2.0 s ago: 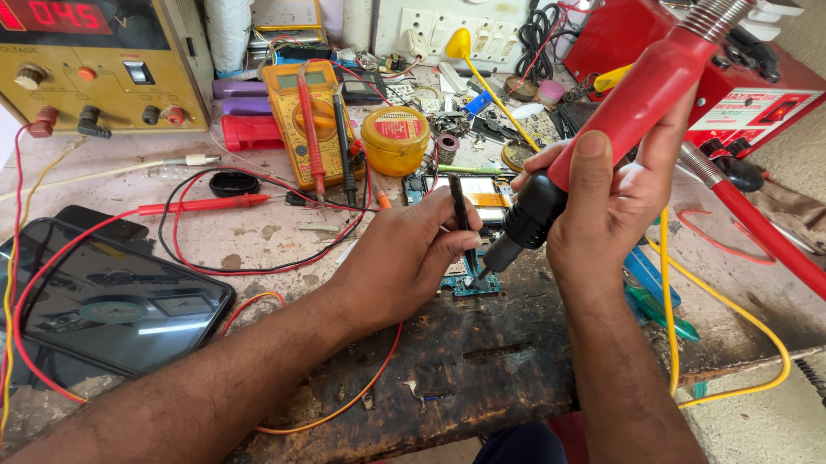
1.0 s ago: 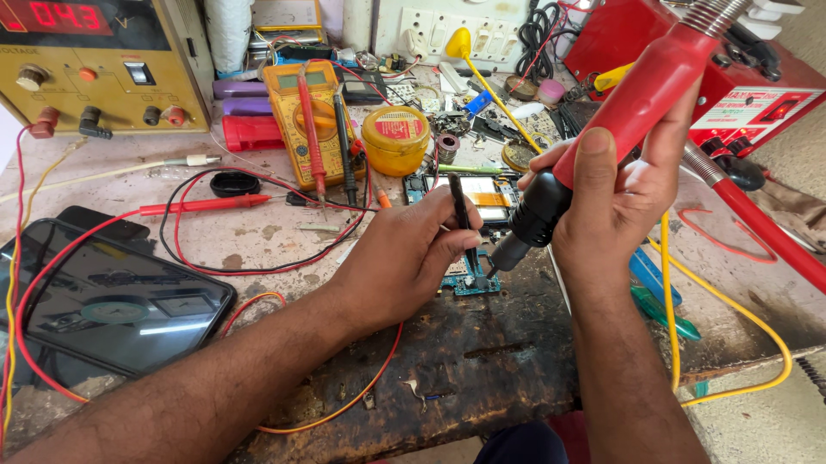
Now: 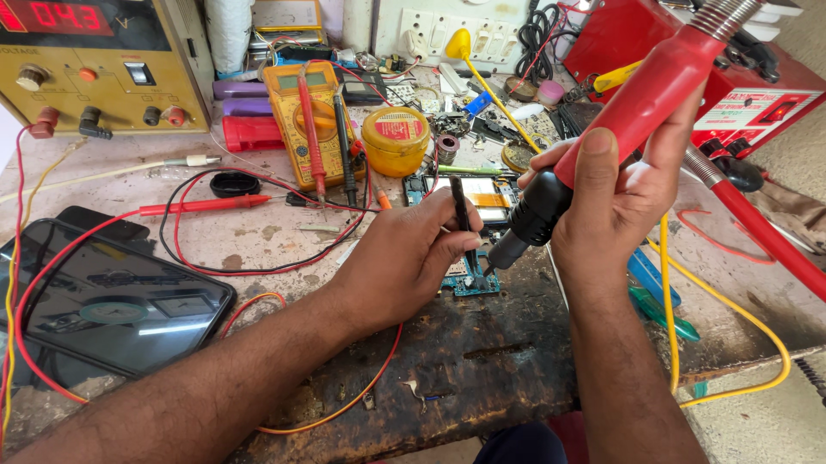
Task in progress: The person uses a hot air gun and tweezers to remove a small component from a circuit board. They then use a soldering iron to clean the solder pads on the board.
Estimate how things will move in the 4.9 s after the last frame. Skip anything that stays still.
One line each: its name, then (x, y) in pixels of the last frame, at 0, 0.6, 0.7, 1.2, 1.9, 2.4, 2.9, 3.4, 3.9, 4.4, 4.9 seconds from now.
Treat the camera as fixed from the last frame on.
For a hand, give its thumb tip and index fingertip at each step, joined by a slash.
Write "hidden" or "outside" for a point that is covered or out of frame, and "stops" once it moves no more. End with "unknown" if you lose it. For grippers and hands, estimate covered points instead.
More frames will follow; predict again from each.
red hot air gun handpiece: (619, 117) (616, 121) (618, 118) (613, 123) (619, 119) (617, 125) (611, 126) (611, 124) (617, 122) (624, 125) (751, 164)
black tweezers: (465, 224) (464, 225) (465, 224) (463, 224) (461, 221) (459, 219) (453, 214) (450, 211) (453, 210) (458, 208) (440, 186)
left hand: (472, 238)/(468, 224) (471, 239)/(468, 226) (472, 239)/(469, 223) (470, 238)/(466, 223) (468, 235)/(465, 220) (470, 231)/(466, 215) (460, 217)/(456, 206) (458, 215)/(452, 204) (462, 217)/(455, 204) (469, 221)/(458, 209) (455, 196)/(449, 186)
right hand: (596, 137)/(687, 91) (591, 136)/(681, 88) (592, 139)/(684, 87) (587, 142)/(670, 87) (594, 136)/(683, 89) (597, 135)/(678, 83) (588, 144)/(667, 95) (591, 139)/(673, 98) (595, 137)/(688, 92) (605, 140)/(690, 93) (781, 165)/(797, 127)

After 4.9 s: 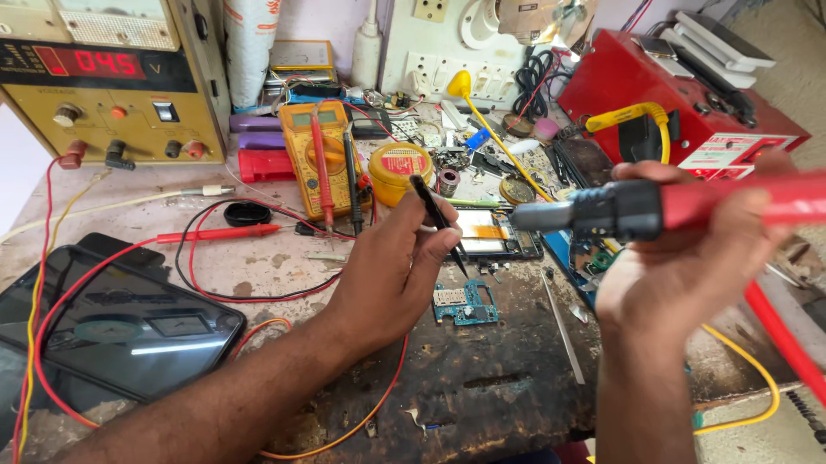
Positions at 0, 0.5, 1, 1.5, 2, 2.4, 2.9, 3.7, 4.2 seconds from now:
red hot air gun handpiece: (716, 204) (707, 229) (668, 159) (641, 146) (672, 132) (686, 141) stops
black tweezers: (438, 222) (443, 231) (451, 279) (461, 271) (463, 250) (472, 247) (549, 250) (599, 284) (566, 325)
left hand: (451, 232)/(446, 222) (455, 246)/(451, 233) (464, 298)/(463, 276) (482, 293)/(480, 271) (484, 268)/(485, 247) (485, 261)/(484, 239) (477, 276)/(476, 249) (469, 344)/(448, 274) (453, 335)/(443, 281)
right hand: (741, 206)/(757, 170) (741, 247)/(717, 216) (702, 176)/(684, 175) (677, 171)/(643, 173) (713, 195)/(662, 190) (510, 276)/(522, 240) (536, 258)/(560, 214) (572, 273)/(587, 279) (544, 306)/(566, 314)

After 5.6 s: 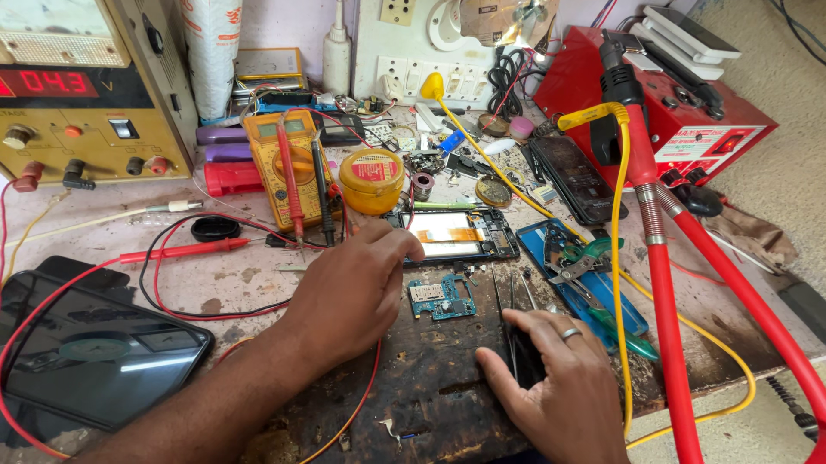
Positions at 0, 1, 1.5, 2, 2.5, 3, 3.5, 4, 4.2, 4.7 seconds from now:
black tweezers: (508, 329) (508, 311) stops
left hand: (398, 264)/(411, 255) (433, 349)/(405, 283) (422, 328)/(414, 277) (417, 329)/(411, 278) (416, 328)/(414, 279) (423, 339)/(409, 282) (422, 341)/(408, 284) (421, 331)/(412, 279) (420, 331)/(413, 276) (417, 319)/(421, 278)
right hand: (487, 353)/(514, 317) (537, 318)/(540, 311) (540, 322)/(544, 312) (538, 325)/(543, 311) (538, 325)/(542, 313) (539, 326)/(543, 313) (499, 351)/(508, 339) (486, 337)/(496, 298) (474, 328)/(482, 268) (476, 339)/(480, 270)

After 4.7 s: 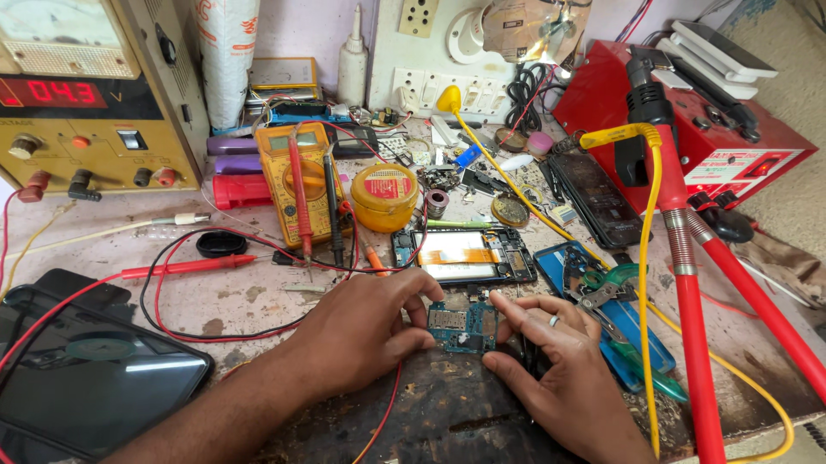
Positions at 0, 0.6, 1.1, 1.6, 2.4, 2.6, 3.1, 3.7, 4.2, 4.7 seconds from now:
small blue circuit board: (462, 326) (468, 325) (478, 325) (479, 325) (481, 330) (481, 330) (483, 329) (470, 326) (460, 333) (459, 340)
left hand: (429, 344)/(434, 301) (438, 355)/(450, 289) (448, 362)/(455, 297) (448, 358)/(460, 295) (454, 365)/(457, 298) (458, 365)/(461, 297) (460, 364)/(465, 297) (452, 366)/(449, 305) (442, 382)/(431, 312) (451, 332)/(435, 298)
right hand: (489, 365)/(495, 294) (492, 364)/(499, 291) (502, 367)/(513, 294) (502, 370)/(512, 296) (505, 371)/(517, 299) (504, 371)/(517, 299) (504, 373)/(520, 297) (570, 325)/(575, 313) (607, 337)/(588, 345) (563, 326)/(567, 323)

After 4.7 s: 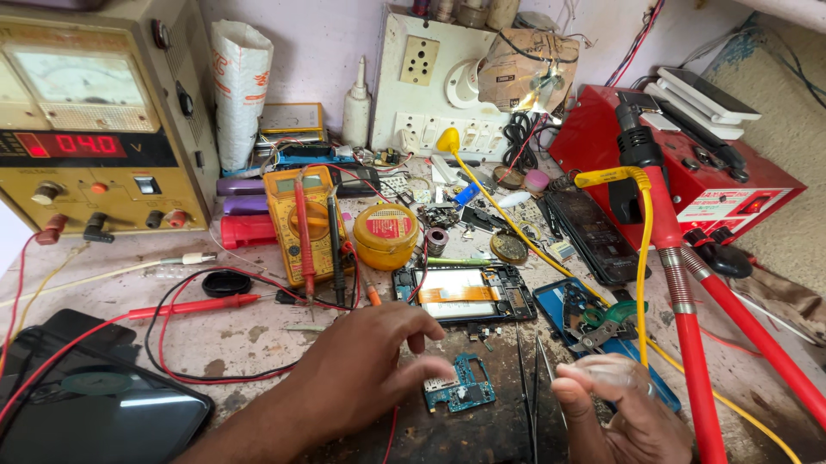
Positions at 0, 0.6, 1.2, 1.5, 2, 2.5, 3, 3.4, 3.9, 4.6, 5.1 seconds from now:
red multimeter probe: (305, 236) (302, 221) (305, 218) (317, 219) (328, 214) (434, 297) (584, 415) (593, 413) (541, 440) (259, 302) (321, 337)
black multimeter probe: (336, 250) (336, 250) (335, 247) (335, 231) (344, 237) (406, 247) (402, 259) (367, 320) (489, 363) hidden hidden
left hand: (449, 375)/(433, 339) (325, 257)/(290, 240) (356, 284)/(298, 228) (341, 260)/(307, 218) (347, 275)/(315, 241) (412, 269)/(430, 257) (415, 276)/(429, 247) (434, 346)/(448, 341) (492, 423)/(490, 369) (305, 224)/(353, 229) (365, 272)/(415, 257)
right hand: (562, 368)/(567, 365) (532, 366)/(541, 367) (521, 371)/(533, 369) (522, 371)/(534, 370) (522, 370)/(535, 370) (552, 358)/(551, 341) (558, 375)/(528, 355) (557, 376)/(558, 356) (499, 436)/(504, 377) (580, 384)/(578, 351) (495, 429)/(493, 394)

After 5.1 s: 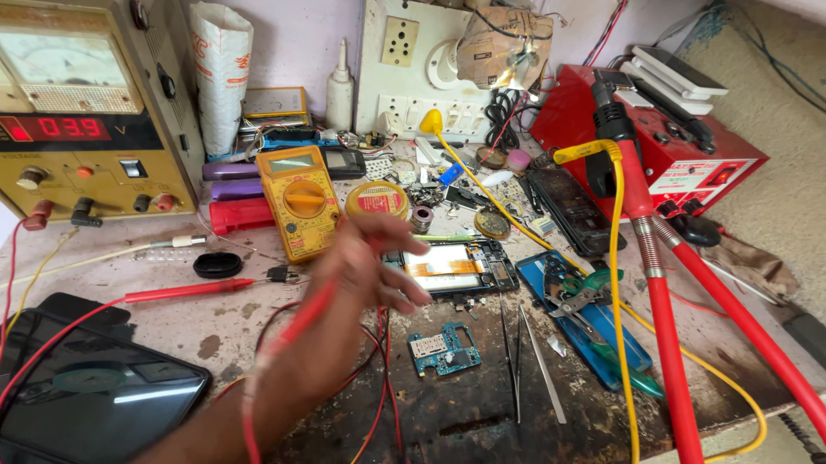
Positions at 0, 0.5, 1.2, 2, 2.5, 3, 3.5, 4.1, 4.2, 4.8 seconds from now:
red multimeter probe: (314, 305) (362, 332) (377, 294) (132, 201) (357, 322) stops
black multimeter probe: hidden (521, 385) (450, 351) (513, 396) (545, 419) (553, 414) (548, 424) (553, 377) (556, 384) (545, 419)
left hand: (353, 242)/(402, 232) (409, 291)/(440, 284) (429, 277)/(426, 295) (68, 130)/(227, 165) (429, 337)/(413, 342) (416, 342)/(404, 346) stops
right hand: (482, 394)/(480, 362) (489, 365)/(497, 349) (496, 385)/(513, 355) (654, 413)/(641, 382) (501, 373)/(488, 362) (498, 400)/(501, 379) (484, 408)/(488, 388) (476, 385)/(480, 370) (479, 390)/(488, 381) (470, 400)/(480, 389)

